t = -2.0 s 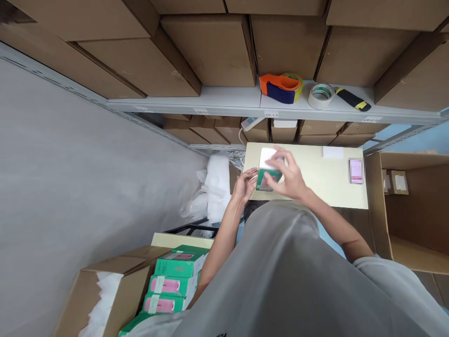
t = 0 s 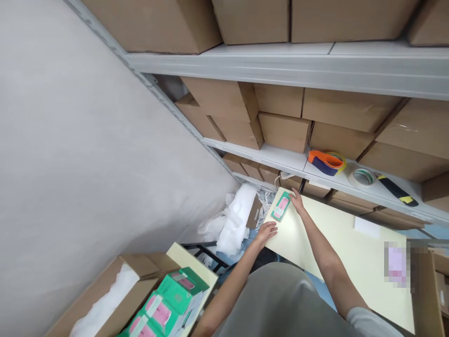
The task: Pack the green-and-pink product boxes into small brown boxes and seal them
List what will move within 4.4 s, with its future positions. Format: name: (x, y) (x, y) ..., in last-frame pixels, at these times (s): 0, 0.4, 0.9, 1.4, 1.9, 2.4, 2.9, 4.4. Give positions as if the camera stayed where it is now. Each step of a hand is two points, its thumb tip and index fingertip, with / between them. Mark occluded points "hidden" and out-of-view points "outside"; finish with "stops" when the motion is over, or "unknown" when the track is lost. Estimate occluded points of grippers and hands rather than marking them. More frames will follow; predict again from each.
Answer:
left hand: (278, 225)/(274, 225) (245, 249)/(244, 251) outside outside outside outside outside outside
right hand: (288, 194)/(289, 190) (271, 216)/(271, 213) (188, 318)/(197, 302) outside outside outside outside outside

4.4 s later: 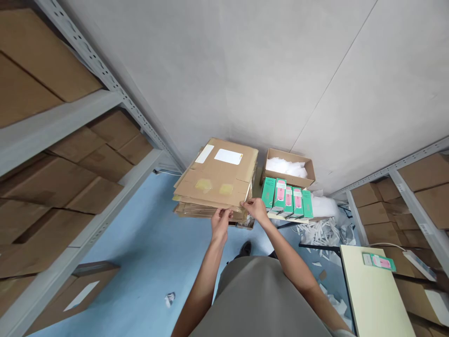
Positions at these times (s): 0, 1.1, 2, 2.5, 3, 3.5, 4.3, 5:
small brown cardboard box with white labels: (220, 173) (222, 173) (280, 173) (375, 233) (433, 321) outside outside (425, 331)
left hand: (231, 207)/(227, 209) (235, 209)/(230, 208) (265, 217)/(261, 216) (353, 232)/(348, 228) unknown
right hand: (237, 203)/(243, 209) (239, 203)/(248, 199) (305, 210)/(304, 215) (369, 280)/(359, 278) outside outside outside outside

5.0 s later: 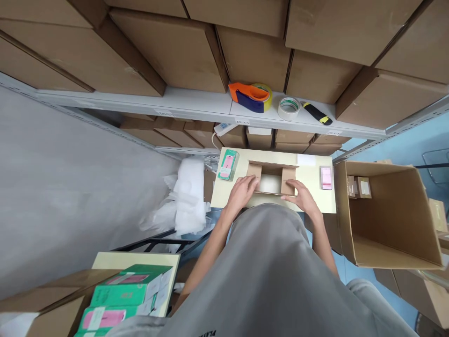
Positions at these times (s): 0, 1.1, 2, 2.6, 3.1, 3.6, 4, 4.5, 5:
small brown cardboard box with white labels: (271, 180) (270, 178) (266, 179) (266, 171) (265, 178) (270, 181) (269, 178) (266, 176) (264, 173)
left hand: (257, 181)/(258, 176) (253, 173)/(257, 171) (249, 176)/(253, 173) (250, 166)/(253, 167) (252, 174)/(248, 170) (259, 179)/(253, 174) (257, 175)/(251, 170) (250, 159)/(248, 152) (235, 132)/(241, 131)

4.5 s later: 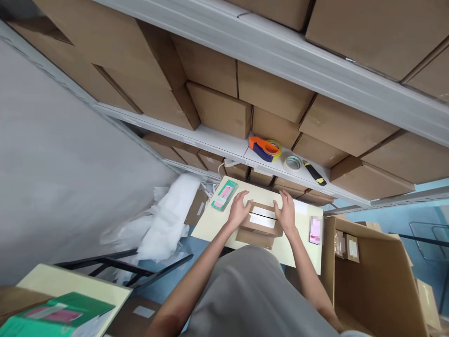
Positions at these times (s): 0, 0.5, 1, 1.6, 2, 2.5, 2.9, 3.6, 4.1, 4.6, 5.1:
orange-and-blue tape dispenser: (265, 149) (265, 146) (261, 198) (261, 219) (264, 224) (270, 224) (271, 226) (276, 220) (268, 218) (266, 220) (269, 222)
left hand: (250, 199)/(250, 191) (246, 178)/(251, 178) (251, 212)/(250, 210) (250, 222)/(252, 215) (252, 227)/(254, 218) (255, 230)/(256, 229) (253, 232)/(254, 231) (241, 209)/(239, 209) (240, 211)/(239, 211) (248, 215)/(245, 215) (251, 220)/(245, 217)
right hand: (275, 200)/(278, 191) (263, 155)/(268, 148) (257, 208)/(260, 202) (256, 228)/(258, 221) (262, 237)/(261, 230) (269, 236)/(266, 233) (270, 242)/(270, 237) (274, 226)/(284, 231) (263, 223)/(277, 227) (260, 224)/(274, 228) (262, 228)/(274, 230)

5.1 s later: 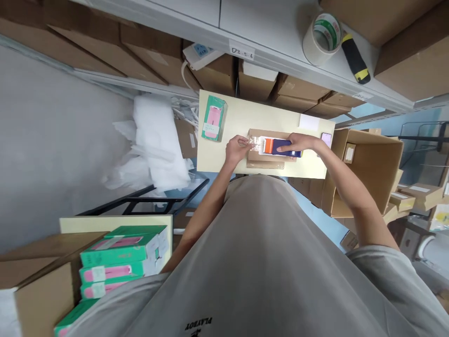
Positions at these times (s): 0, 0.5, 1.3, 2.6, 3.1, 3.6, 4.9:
small brown cardboard box with white labels: (267, 148) (275, 148) (272, 148) (270, 148) (278, 131) (262, 142) (263, 146)
orange-and-blue tape dispenser: (281, 146) (328, 149) (305, 151) stops
left hand: (255, 145)/(246, 143) (254, 145)/(245, 143) (249, 145)/(244, 144) (259, 143)/(247, 138) (248, 142)/(243, 134) (233, 151)/(234, 146) (245, 164)/(250, 148)
right hand: (274, 154)/(286, 153) (320, 155)/(332, 158) (296, 153)/(297, 154) (293, 143)/(288, 143) (304, 148)/(301, 146) (287, 158)/(284, 155) (274, 147)/(283, 132)

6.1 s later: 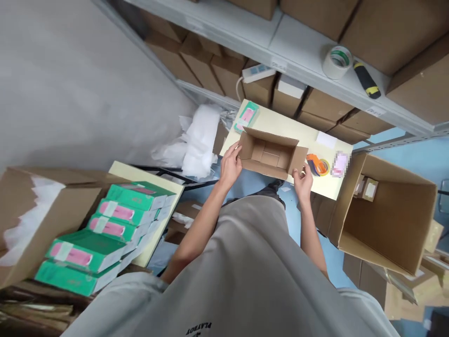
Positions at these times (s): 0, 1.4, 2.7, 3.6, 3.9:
small brown cardboard box with white labels: (270, 154) (12, 244) outside outside outside
left hand: (239, 158)/(244, 146) outside outside (7, 228)/(24, 227) (4, 227)/(17, 231)
right hand: (294, 168)/(297, 164) (19, 208)/(51, 192) outside outside outside

